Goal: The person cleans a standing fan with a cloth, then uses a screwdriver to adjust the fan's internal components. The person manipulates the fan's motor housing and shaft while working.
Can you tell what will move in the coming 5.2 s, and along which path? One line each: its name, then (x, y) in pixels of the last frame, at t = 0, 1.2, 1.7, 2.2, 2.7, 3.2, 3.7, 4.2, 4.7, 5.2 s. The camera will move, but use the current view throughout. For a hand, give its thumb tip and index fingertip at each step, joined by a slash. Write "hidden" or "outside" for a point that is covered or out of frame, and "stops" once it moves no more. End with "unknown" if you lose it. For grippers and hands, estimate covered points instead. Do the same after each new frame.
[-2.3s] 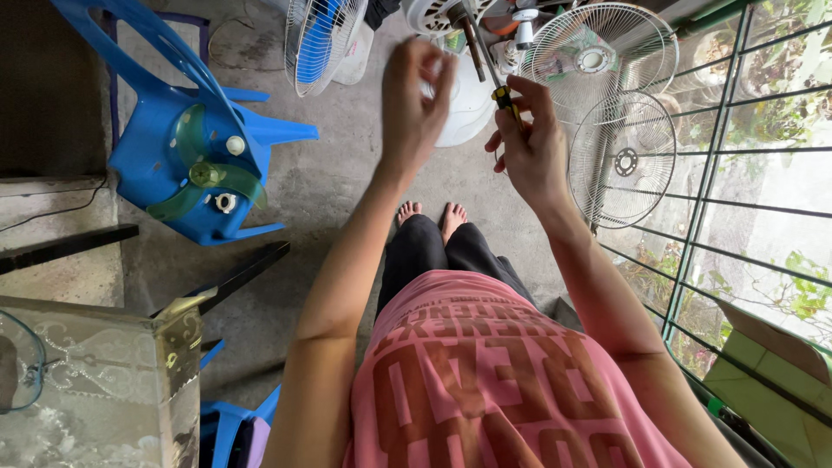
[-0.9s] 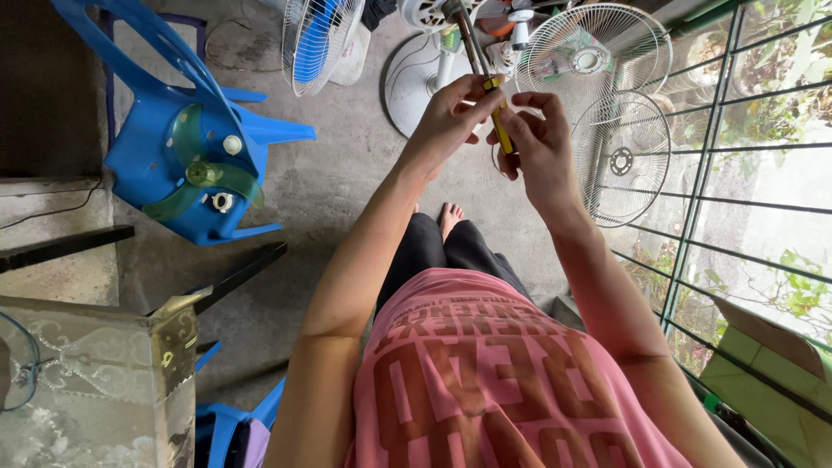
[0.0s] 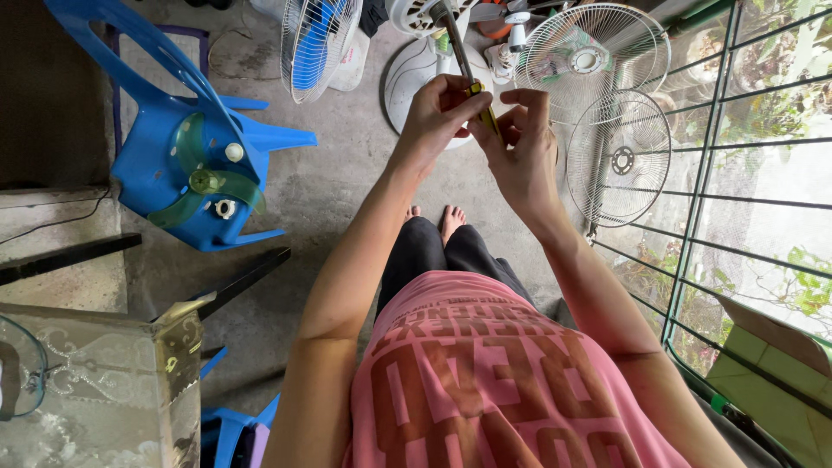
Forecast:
left hand: (489, 97)/(480, 93) (487, 103)/(480, 94) (487, 107)/(479, 99) (470, 91)/(468, 77) (430, 34)/(445, 37) (428, 30)/(442, 27) (490, 98)/(487, 100) (490, 104)/(484, 90) (488, 109)/(488, 91) (488, 116)/(482, 89)
right hand: (483, 121)/(510, 97) (491, 118)/(491, 121) (480, 127)/(491, 121) (486, 126)/(481, 131) (506, 106)/(484, 123) (493, 119)/(506, 105) (484, 127)/(502, 107) (484, 133)/(508, 105) (498, 121)/(493, 114) (499, 120)/(482, 123)

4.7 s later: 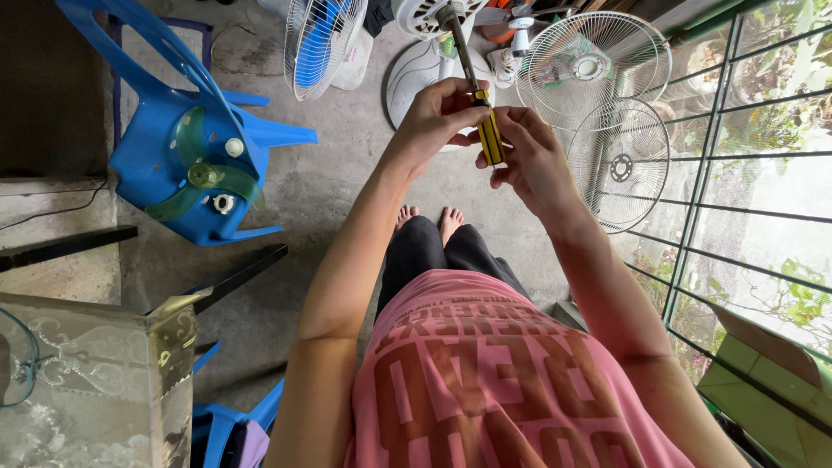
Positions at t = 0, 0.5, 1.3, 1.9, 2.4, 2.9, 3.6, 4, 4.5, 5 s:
yellow and black screwdriver: (480, 97) (479, 100) (489, 96) (493, 93) (468, 113) (286, 226) (214, 314) (230, 288) (395, 209) (524, 132)
small metal screw: hidden hidden hidden hidden (388, 37) (234, 230) (121, 371) hidden hidden hidden
left hand: (489, 108)/(489, 90) (488, 115)/(482, 88) (438, 20)/(447, 15) (447, 5)/(453, 16) (389, 41)/(395, 43) (202, 236)/(209, 235) (138, 356)/(138, 361) (124, 356)/(125, 357) (256, 196)/(252, 187) (461, 5)/outside
right hand: (499, 120)/(494, 113) (500, 119)/(482, 122) (497, 118)/(496, 110) (495, 124)/(510, 96) (475, 145)/(484, 118) (310, 228)/(300, 228) (230, 317)/(229, 312) (247, 290)/(240, 293) (406, 239)/(404, 217) (529, 156)/(530, 143)

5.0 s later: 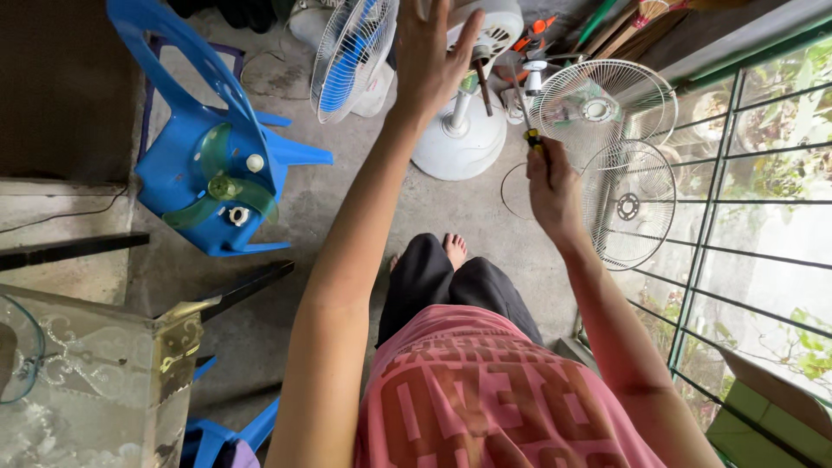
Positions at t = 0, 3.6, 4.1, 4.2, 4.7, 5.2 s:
yellow and black screwdriver: (532, 133) (517, 121) (525, 114) (527, 114) (515, 114) (519, 113)
right hand: (536, 154)/(537, 144) (534, 117)/(509, 121) (524, 125)/(529, 107) (525, 127)/(533, 110) (516, 135)/(544, 112) (528, 126)/(512, 148)

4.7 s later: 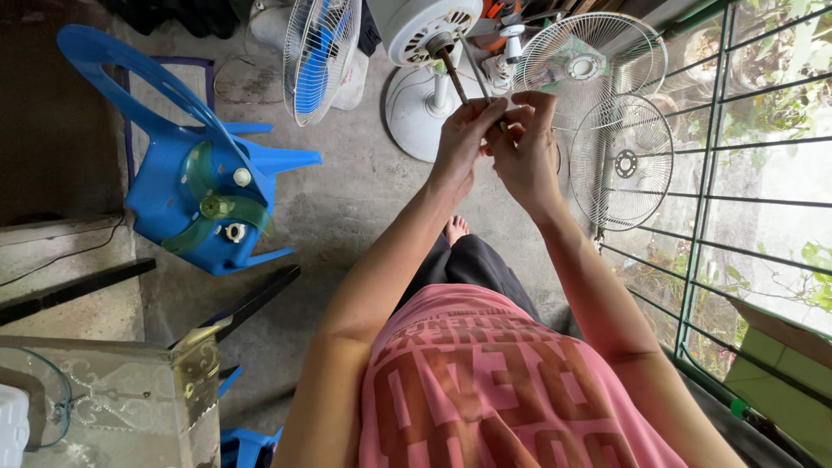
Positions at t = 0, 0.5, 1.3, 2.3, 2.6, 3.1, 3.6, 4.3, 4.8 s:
left hand: (499, 101)/(503, 108) (496, 103)/(500, 109) (491, 107)/(495, 118) (496, 111)/(496, 122) stops
right hand: (494, 129)/(520, 101) (506, 116)/(492, 140) (494, 135)/(499, 139) (503, 137)/(491, 143) (497, 139)/(495, 146) (513, 130)/(495, 141) (511, 133)/(494, 145) (518, 121)/(497, 136) (519, 116)/(493, 132)

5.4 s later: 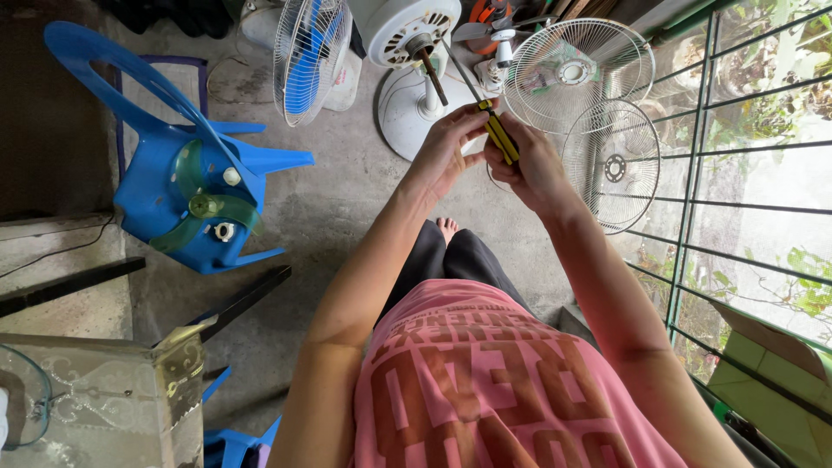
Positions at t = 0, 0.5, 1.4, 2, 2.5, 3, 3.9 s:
left hand: (480, 112)/(493, 110) (480, 111)/(493, 106) (430, 55)/(442, 54) (437, 46)/(441, 49) (399, 87)/(407, 91) (430, 73)/(446, 55) (439, 57)/(450, 46)
right hand: (508, 113)/(483, 128) (500, 115)/(486, 132) (491, 128)/(500, 106) (485, 139)/(497, 106) (494, 127)/(495, 110) (498, 122)/(500, 107) (498, 131)/(492, 117)

